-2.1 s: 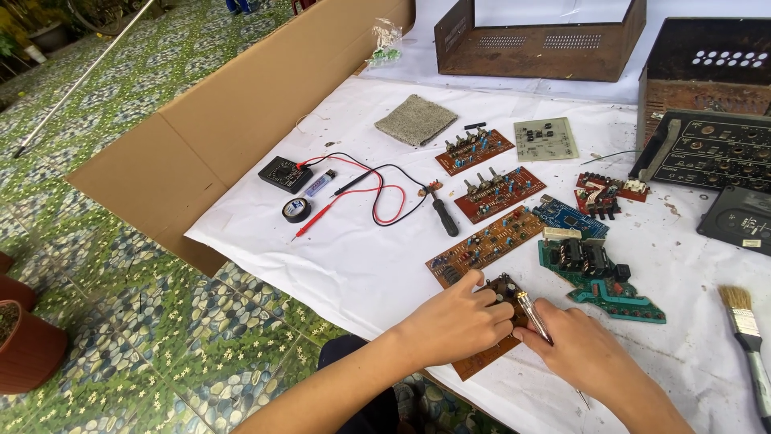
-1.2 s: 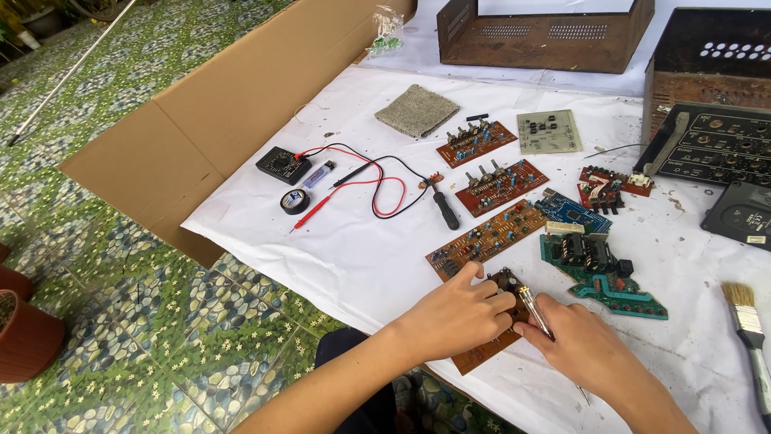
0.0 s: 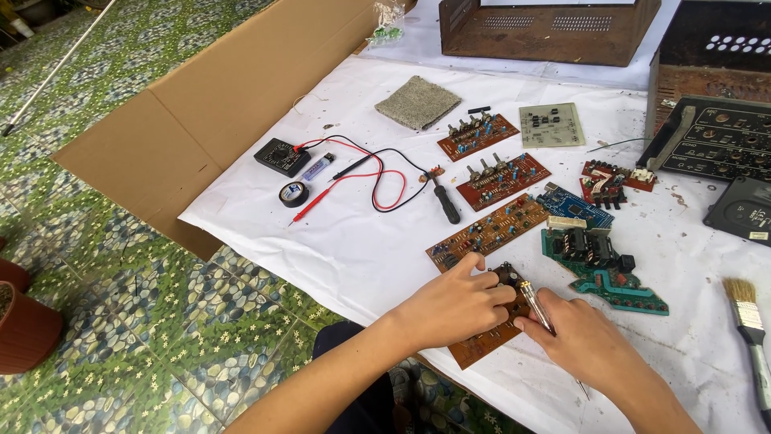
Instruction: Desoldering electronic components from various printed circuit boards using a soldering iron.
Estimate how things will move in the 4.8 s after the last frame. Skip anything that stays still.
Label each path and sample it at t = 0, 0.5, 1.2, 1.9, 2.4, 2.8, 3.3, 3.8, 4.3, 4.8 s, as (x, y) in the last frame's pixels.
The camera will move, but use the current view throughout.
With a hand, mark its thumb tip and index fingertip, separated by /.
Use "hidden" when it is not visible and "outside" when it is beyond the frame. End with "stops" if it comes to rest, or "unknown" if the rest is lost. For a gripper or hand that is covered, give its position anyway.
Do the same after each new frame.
clear-handled tester screwdriver: (554, 334) (554, 334) (555, 334) (554, 334) (555, 333) (557, 334) (552, 333) (545, 335) (549, 337) (581, 297)
left hand: (491, 309)/(485, 313) (493, 307)/(486, 312) (482, 314)/(480, 319) (468, 334)/(482, 323) (472, 335)/(485, 317) (477, 336)/(477, 323) (474, 330)/(479, 320) (460, 319)/(470, 313) (482, 357)/(462, 282) (474, 358)/(447, 273)
right hand: (520, 323)/(546, 328) (519, 323)/(544, 328) (520, 324)/(545, 328) (520, 324)/(545, 328) (520, 324)/(547, 333) (520, 325)/(549, 335) (520, 324)/(549, 334) (514, 324)/(540, 332) (517, 331)/(544, 339) (555, 282)/(570, 296)

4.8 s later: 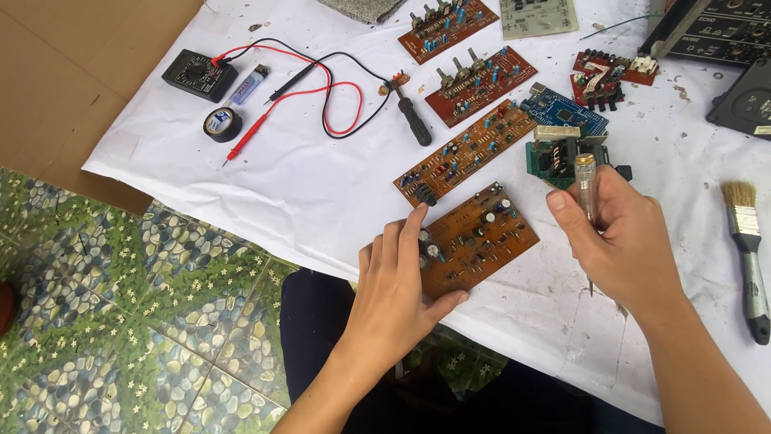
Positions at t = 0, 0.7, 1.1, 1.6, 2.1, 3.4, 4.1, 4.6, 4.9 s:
brown circuit board with large capacitors: (472, 244) (517, 259) (477, 223) (483, 226) (497, 236) stops
clear-handled tester screwdriver: (588, 215) (649, 206) (638, 211) (589, 225) (605, 222) (597, 222) (601, 220) (609, 217) (610, 230)
left hand: (462, 299)/(421, 209) (445, 280)/(470, 251) (441, 238)/(423, 204) (526, 323)/(509, 273) (523, 373)/(529, 335) (520, 350)/(525, 345) (443, 269)/(428, 276) (418, 366)/(424, 353) (455, 334)/(428, 303)
right hand: (555, 200)/(572, 214) (620, 180)/(634, 197) (610, 188)/(618, 201) (557, 205)/(578, 219) (574, 210)/(591, 224) (562, 211)/(592, 229) (567, 203)/(596, 224) (584, 202)/(598, 218) (588, 212)/(599, 225)

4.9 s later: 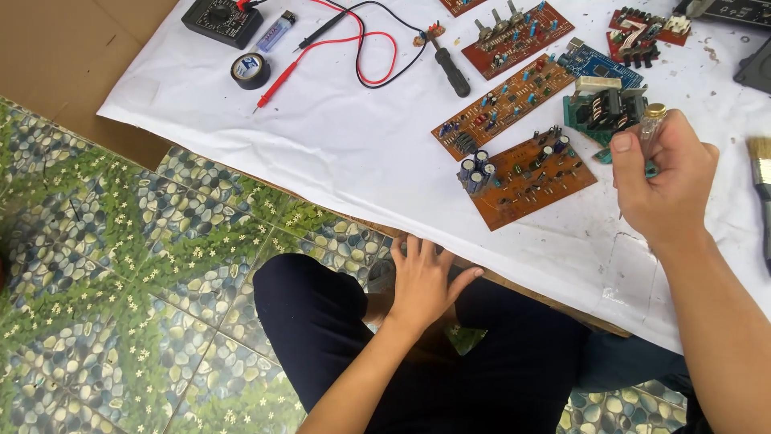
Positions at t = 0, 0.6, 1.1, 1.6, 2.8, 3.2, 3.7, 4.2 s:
brown circuit board with large capacitors: (526, 177) (526, 177) (526, 177) (526, 177) (503, 189) (504, 194) (509, 205) (511, 203)
clear-handled tester screwdriver: (641, 151) (681, 152) (684, 162) (662, 185) (659, 219) (676, 212) (563, 234) (554, 241)
left hand: (482, 269)/(453, 244) (437, 325)/(411, 285) (414, 372)/(420, 350) (417, 372)/(421, 361) (483, 225)/(449, 145) (486, 234)/(455, 139) (474, 245)/(468, 151) (481, 238)/(467, 157)
right hand: (620, 136)/(631, 147) (675, 125)/(678, 136) (692, 127)/(698, 133) (689, 134)/(675, 143) (718, 244)/(680, 222) (714, 248)/(692, 230) (590, 246)/(578, 225) (565, 252)/(574, 236)

